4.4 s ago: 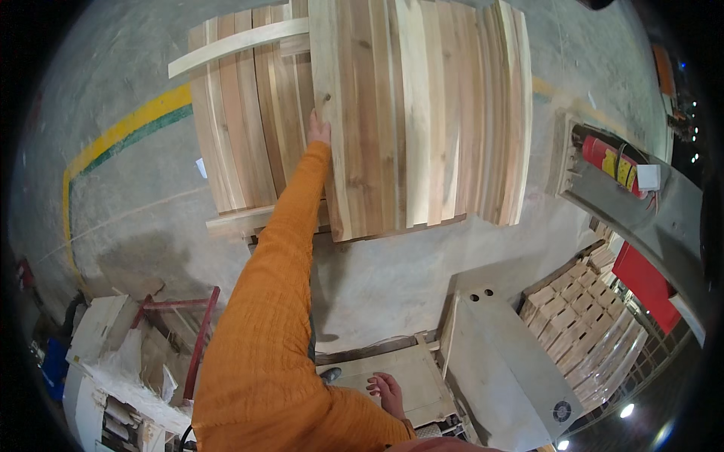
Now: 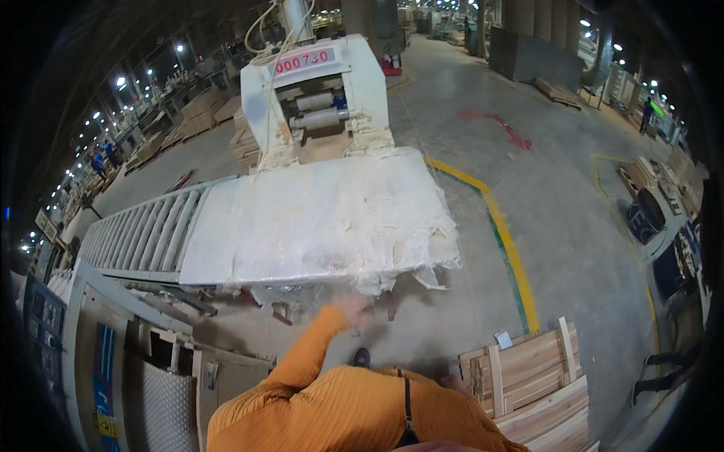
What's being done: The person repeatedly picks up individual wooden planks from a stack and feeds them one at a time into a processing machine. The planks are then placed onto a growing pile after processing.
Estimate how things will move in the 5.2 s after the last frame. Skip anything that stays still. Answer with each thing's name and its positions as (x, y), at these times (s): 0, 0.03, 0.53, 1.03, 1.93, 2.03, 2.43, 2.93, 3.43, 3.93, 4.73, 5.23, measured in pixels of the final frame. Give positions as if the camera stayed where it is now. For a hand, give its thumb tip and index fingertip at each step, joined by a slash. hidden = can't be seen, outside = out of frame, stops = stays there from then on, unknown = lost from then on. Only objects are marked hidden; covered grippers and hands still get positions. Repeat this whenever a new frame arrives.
split light brown wooden plank: hidden hidden hidden hidden hidden hidden (314, 114) (314, 114) (314, 114) (314, 114) (310, 123) (308, 134)
left hand: (369, 309)/(364, 292) (374, 320)/(370, 306) (346, 363)/(341, 359) (367, 361)/(363, 357) (359, 361)/(356, 356) (358, 361)/(355, 358) (365, 355)/(362, 351) (364, 332)/(363, 329) (350, 336)/(349, 339) (292, 209)/(300, 214) (316, 141)/(310, 152) (316, 157)/(312, 170)
right hand: (439, 381)/(442, 381) (440, 380)/(443, 380) (449, 382)/(452, 384) (446, 373)/(449, 375) (447, 378)/(449, 380) (447, 376)/(448, 378) (441, 384)/(447, 383) (437, 370)/(440, 372) (443, 384)/(445, 388) (432, 376)/(435, 379) (411, 378)/(412, 382) (413, 372)/(414, 375)

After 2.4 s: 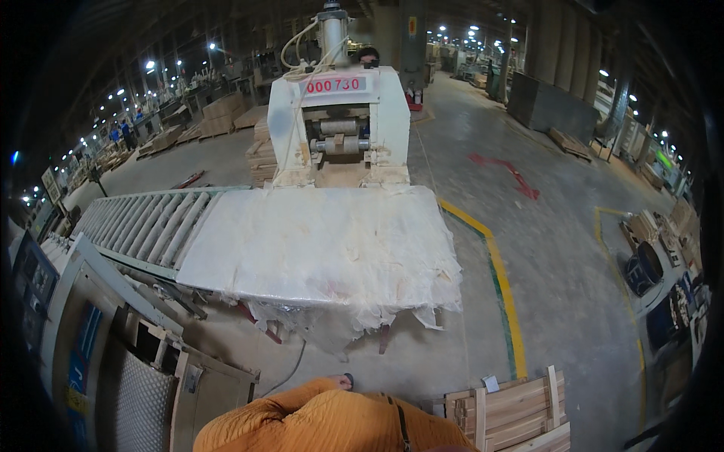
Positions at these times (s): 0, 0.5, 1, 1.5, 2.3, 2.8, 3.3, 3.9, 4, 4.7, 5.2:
split light brown wooden plank: (338, 142) (338, 142) (338, 142) (338, 142) (333, 152) (331, 163) (330, 213) (329, 286) (329, 292) (322, 310) (346, 353)
left hand: (355, 388)/(352, 383) (357, 365)/(356, 362) (343, 367)/(341, 369) (304, 234)/(310, 240) (336, 171)/(328, 180) (334, 187)/(327, 199) (331, 239)/(327, 246) (333, 343)/(349, 354) (330, 345)/(347, 359) (312, 358)/(324, 372) (340, 335)/(351, 345)
right hand: (426, 424)/(431, 423) (424, 410)/(426, 412) (428, 424)/(430, 427) (419, 415)/(421, 418) (398, 415)/(398, 418) (400, 409)/(401, 412) (399, 402)/(401, 404) (342, 353)/(338, 357) (336, 358)/(334, 363) (335, 380)/(343, 376) (362, 433)/(371, 421)

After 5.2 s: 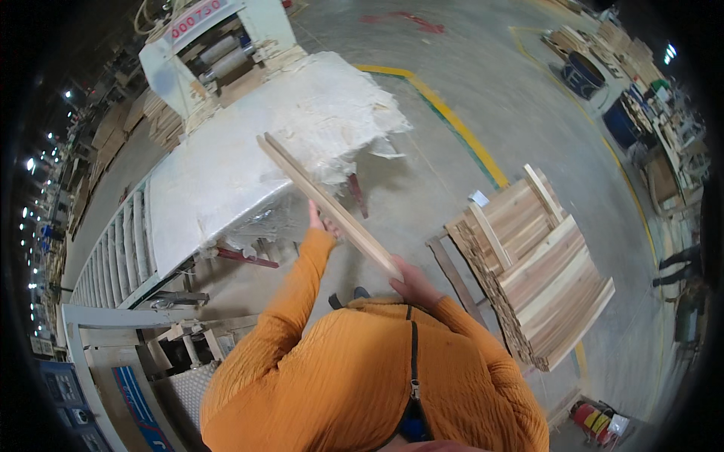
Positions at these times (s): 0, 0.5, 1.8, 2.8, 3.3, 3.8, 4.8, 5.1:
split light brown wooden plank: (328, 206) (475, 233) (536, 243) stops
split light brown wooden plank: hidden hidden hidden (225, 68) (225, 68) (223, 71) (248, 108) (272, 138)
left hand: (315, 202)/(331, 208) (444, 206)/(447, 215) (529, 245)/(527, 237) (429, 224)/(430, 223) (254, 126)/(251, 129) (225, 81)/(217, 89) (256, 120)/(255, 130) (297, 175)/(298, 179)
right hand: (392, 280)/(392, 263) (525, 296)/(519, 293) (495, 330)/(487, 330) (458, 343)/(456, 346) (445, 305)/(446, 309) (384, 241)/(385, 245) (394, 241)/(394, 244) (379, 234)/(379, 241)

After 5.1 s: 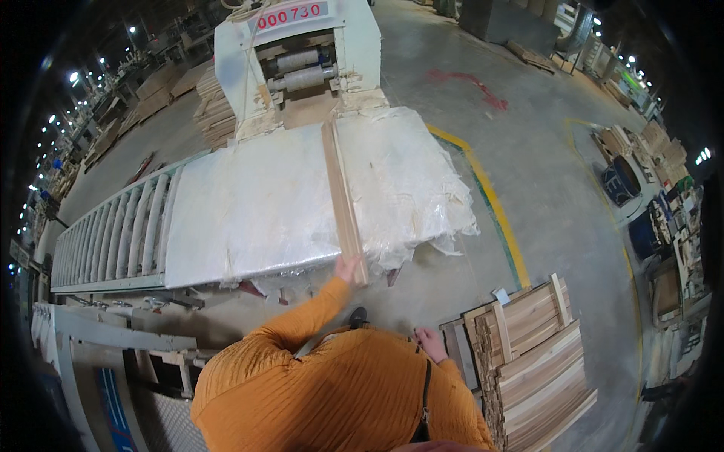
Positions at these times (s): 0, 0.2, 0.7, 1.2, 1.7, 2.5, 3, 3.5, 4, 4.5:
split light brown wooden plank: (342, 199) (359, 234) (363, 261) (370, 267) (407, 305) (542, 321) (541, 332) (540, 341) stops
left hand: (358, 252)/(354, 251) (372, 294)/(383, 292) (369, 317)/(387, 313) (381, 321)/(384, 316) (399, 285)/(404, 287) (539, 331)/(529, 318) (541, 331)/(536, 324) (529, 345)/(531, 336) (502, 342)/(500, 342) (420, 279)/(422, 277)
right hand: (417, 330)/(414, 334) (404, 316)/(393, 319) (387, 324)/(380, 327) (392, 332)/(391, 325) (443, 391)/(449, 375) (469, 423)/(467, 424) (460, 427)/(450, 427) (477, 419)/(468, 418) (460, 424)/(455, 423) (457, 409)/(455, 409)

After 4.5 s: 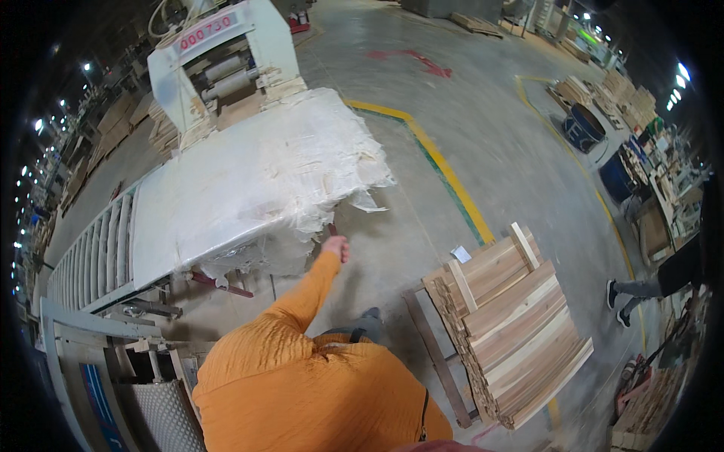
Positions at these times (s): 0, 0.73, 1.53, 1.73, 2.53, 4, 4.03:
split light brown wooden plank: hidden hidden (208, 79) (208, 79) (208, 79) (209, 96) (209, 97)
left hand: (342, 238)/(346, 237) (255, 189)/(260, 190) (267, 212)/(271, 213) (267, 212)/(273, 211) (254, 186)/(260, 187) (238, 119)/(232, 120) (239, 122)/(232, 122)
right hand: (420, 375)/(421, 375) (361, 310)/(365, 312) (386, 311)/(389, 312) (384, 308)/(387, 308) (365, 303)/(368, 306) (354, 321)/(359, 325) (353, 321)/(359, 324)

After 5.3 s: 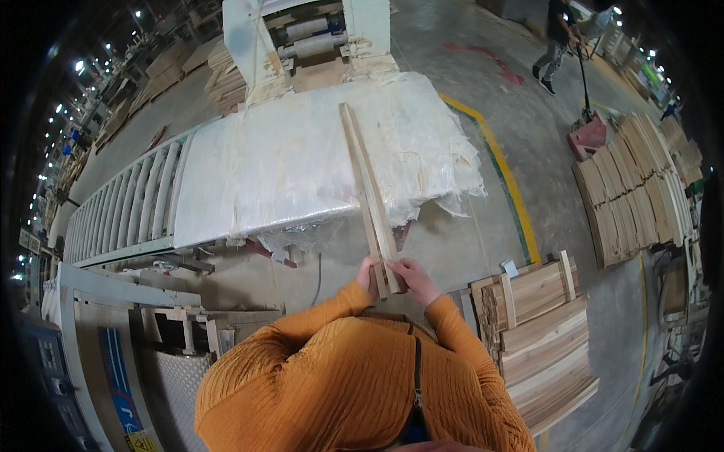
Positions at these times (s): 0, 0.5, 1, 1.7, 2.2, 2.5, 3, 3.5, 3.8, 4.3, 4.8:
split light brown wooden plank: (369, 198) (384, 213) (456, 247) (558, 288) (552, 302) (549, 309) stops
left hand: (377, 258)/(391, 257) (394, 262)/(407, 267) (441, 246)/(438, 247) (543, 300)/(535, 292) (541, 308)/(538, 297) (531, 314)/(535, 305) (508, 314)/(507, 311) (431, 252)/(431, 253) (400, 216)/(402, 217) (335, 133)/(338, 133) (347, 149)/(350, 147)
right hand: (392, 265)/(390, 266) (399, 290)/(404, 270) (450, 343)/(461, 333) (472, 386)/(466, 388) (453, 374)/(442, 372) (467, 371)/(458, 368) (456, 375)/(449, 374) (446, 363)/(445, 364) (451, 343)/(450, 345) (415, 283)/(417, 283) (422, 297)/(424, 298)

